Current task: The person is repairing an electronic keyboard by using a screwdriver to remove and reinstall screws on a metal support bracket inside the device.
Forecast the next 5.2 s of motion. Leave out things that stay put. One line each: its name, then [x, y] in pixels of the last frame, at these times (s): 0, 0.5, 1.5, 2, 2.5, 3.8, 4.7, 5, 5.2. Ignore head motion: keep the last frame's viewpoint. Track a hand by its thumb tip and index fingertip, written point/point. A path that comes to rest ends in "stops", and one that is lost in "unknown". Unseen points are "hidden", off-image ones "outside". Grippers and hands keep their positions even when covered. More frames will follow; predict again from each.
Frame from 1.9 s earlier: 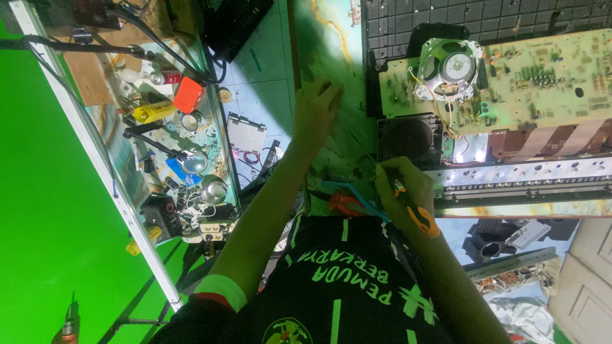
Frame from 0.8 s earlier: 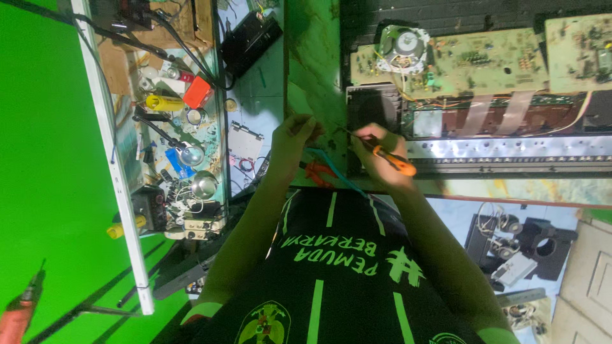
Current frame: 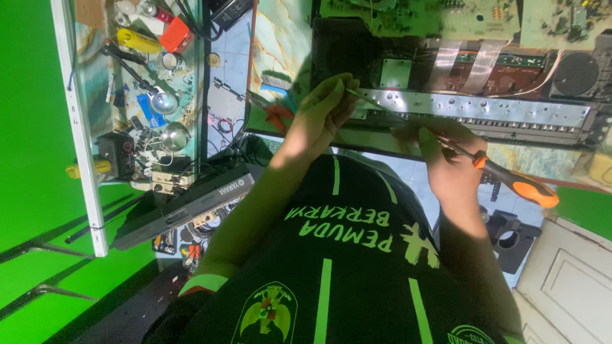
orange and black screwdriver: [480, 161] [476, 165] [482, 145] [519, 143] [548, 157] [519, 127] [443, 113] stops
left hand: [335, 87]/[347, 77] [331, 90]/[343, 76] [335, 96]/[344, 90] [366, 112]/[372, 104] [401, 102]/[402, 91] [357, 91]/[362, 82] [353, 104]/[354, 81] stops
right hand: [425, 134]/[413, 127] [415, 132]/[409, 123] [414, 119]/[407, 119] [409, 115]/[410, 114] [439, 112]/[442, 109] [422, 96]/[425, 96] [378, 85]/[381, 84] stops

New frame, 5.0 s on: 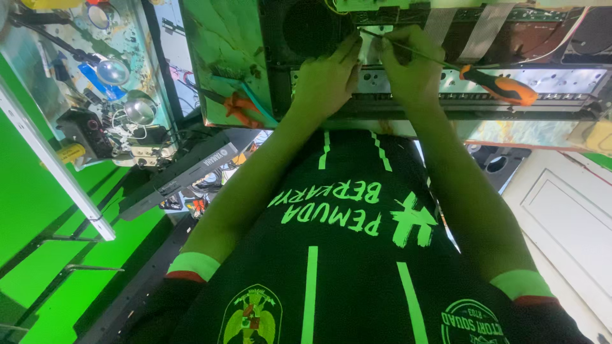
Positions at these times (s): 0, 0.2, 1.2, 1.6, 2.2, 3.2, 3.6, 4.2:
orange and black screwdriver: [466, 72] [465, 72] [458, 64] [458, 56] [464, 51] [455, 66] [451, 63] [460, 51]
left hand: [354, 68]/[356, 42] [356, 67]/[357, 38] [358, 67]/[359, 42] [356, 67]/[360, 41] [353, 71]/[359, 39] [352, 64]/[354, 28] [353, 61]/[353, 25] [359, 55]/[361, 27]
right hand: [384, 42]/[388, 39] [385, 41]/[390, 39] [385, 41]/[384, 38] [382, 37]/[385, 37] [386, 33]/[389, 33] [381, 39]/[384, 35] [380, 37]/[379, 29] [382, 34]/[379, 24]

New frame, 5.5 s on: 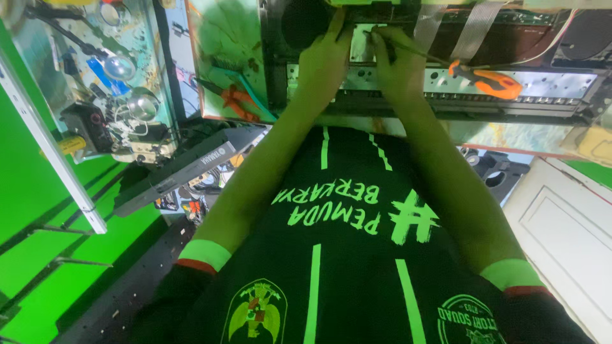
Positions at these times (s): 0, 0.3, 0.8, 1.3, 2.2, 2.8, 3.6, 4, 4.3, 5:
orange and black screwdriver: [454, 68] [453, 68] [476, 81] [487, 87] [506, 84] [513, 80] [522, 66] [517, 77] [510, 90] [489, 82]
left hand: [341, 46]/[349, 25] [343, 39]/[346, 21] [355, 49]/[352, 49] [352, 41]/[359, 40] [357, 36]/[369, 31] [357, 36]/[370, 35] [362, 41]/[372, 47] [364, 36]/[376, 39] [357, 40]/[367, 39] [365, 46]/[373, 45]
right hand: [377, 40]/[376, 34] [375, 40]/[377, 33] [380, 38]/[378, 30] [376, 44]/[379, 28] [384, 41]/[386, 27] [386, 41]/[389, 29] [390, 44]/[392, 39] [393, 42]/[395, 36] [390, 45]/[393, 34] [394, 39]/[398, 30]

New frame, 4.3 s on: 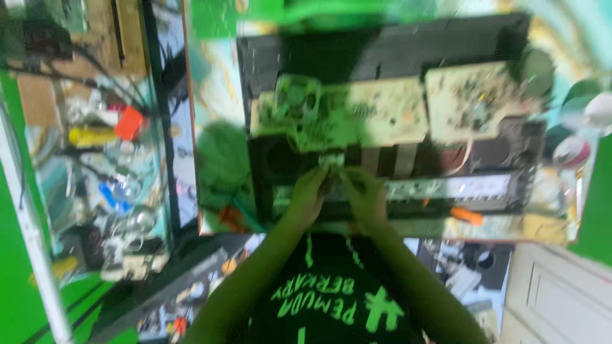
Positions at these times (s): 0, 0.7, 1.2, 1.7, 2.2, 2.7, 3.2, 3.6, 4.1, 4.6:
orange and black screwdriver: [435, 205] [421, 198] [396, 188] [395, 186] [388, 188] [356, 192] [358, 206] [346, 211] [339, 197] [339, 195]
left hand: [322, 169]/[329, 168] [328, 174]/[335, 171] [329, 179]/[329, 164] [332, 175]/[333, 164] [337, 180]/[337, 168] [345, 201]/[344, 174] [353, 213]/[368, 188] [347, 207]/[358, 185] [338, 196]/[345, 180] [337, 198]/[357, 172]
right hand: [344, 177]/[345, 169] [347, 171]/[349, 164] [343, 169]/[344, 163] [345, 169]/[345, 163] [345, 171]/[345, 167] [344, 180]/[343, 175] [346, 183]/[338, 173] [361, 221]/[350, 204] [348, 206]/[342, 192] [358, 203]/[346, 184]

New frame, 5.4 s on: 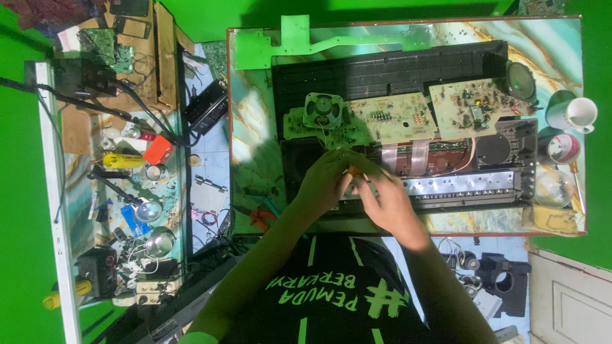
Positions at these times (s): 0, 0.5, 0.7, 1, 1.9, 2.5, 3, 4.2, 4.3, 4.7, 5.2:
orange and black screwdriver: [352, 171] [353, 164] [349, 166] [351, 165] [344, 182] [343, 178] [338, 174] [318, 182] [319, 180] [322, 184] [338, 176]
left hand: [350, 175]/[354, 159] [348, 172]/[355, 155] [348, 174]/[356, 155] [346, 170]/[353, 155] [345, 183]/[356, 160] [349, 175]/[351, 153] [339, 174]/[341, 153] [319, 180]/[322, 157] [318, 185]/[325, 159] [327, 186]/[332, 161] [334, 183]/[340, 163]
right hand: [360, 179]/[355, 174] [352, 174]/[353, 155] [358, 170]/[347, 157] [355, 172]/[349, 158] [359, 189]/[350, 174] [353, 181]/[346, 166] [345, 176]/[341, 164] [324, 189]/[314, 169] [324, 187]/[316, 171] [323, 192]/[317, 173] [349, 190]/[343, 174]

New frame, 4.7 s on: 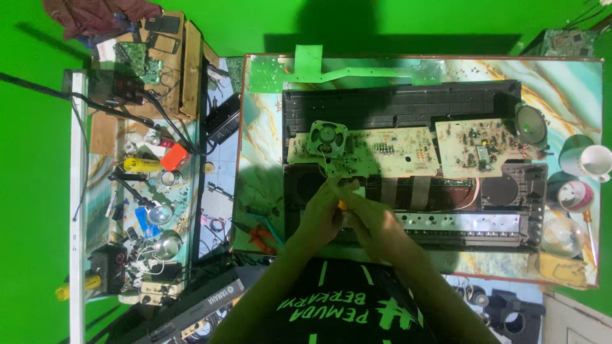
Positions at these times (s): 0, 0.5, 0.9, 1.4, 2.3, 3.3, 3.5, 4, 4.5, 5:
orange and black screwdriver: [342, 204] [357, 198] [352, 205] [356, 201] [349, 201] [317, 182] [326, 200] [334, 207] [334, 208] [345, 222]
left hand: [347, 207]/[353, 183] [353, 204]/[360, 186] [357, 206]/[361, 189] [354, 206]/[364, 187] [349, 205]/[364, 180] [327, 186]/[326, 184] [330, 202]/[327, 198] [329, 211]/[336, 191] [330, 214]/[336, 194] [334, 230]/[331, 220]
right hand: [343, 213]/[339, 194] [367, 213]/[362, 197] [371, 216]/[359, 200] [362, 211]/[362, 196] [362, 202]/[351, 195] [387, 203]/[384, 198] [370, 209]/[371, 198] [350, 211]/[354, 192] [347, 213]/[350, 192] [367, 230]/[366, 213]

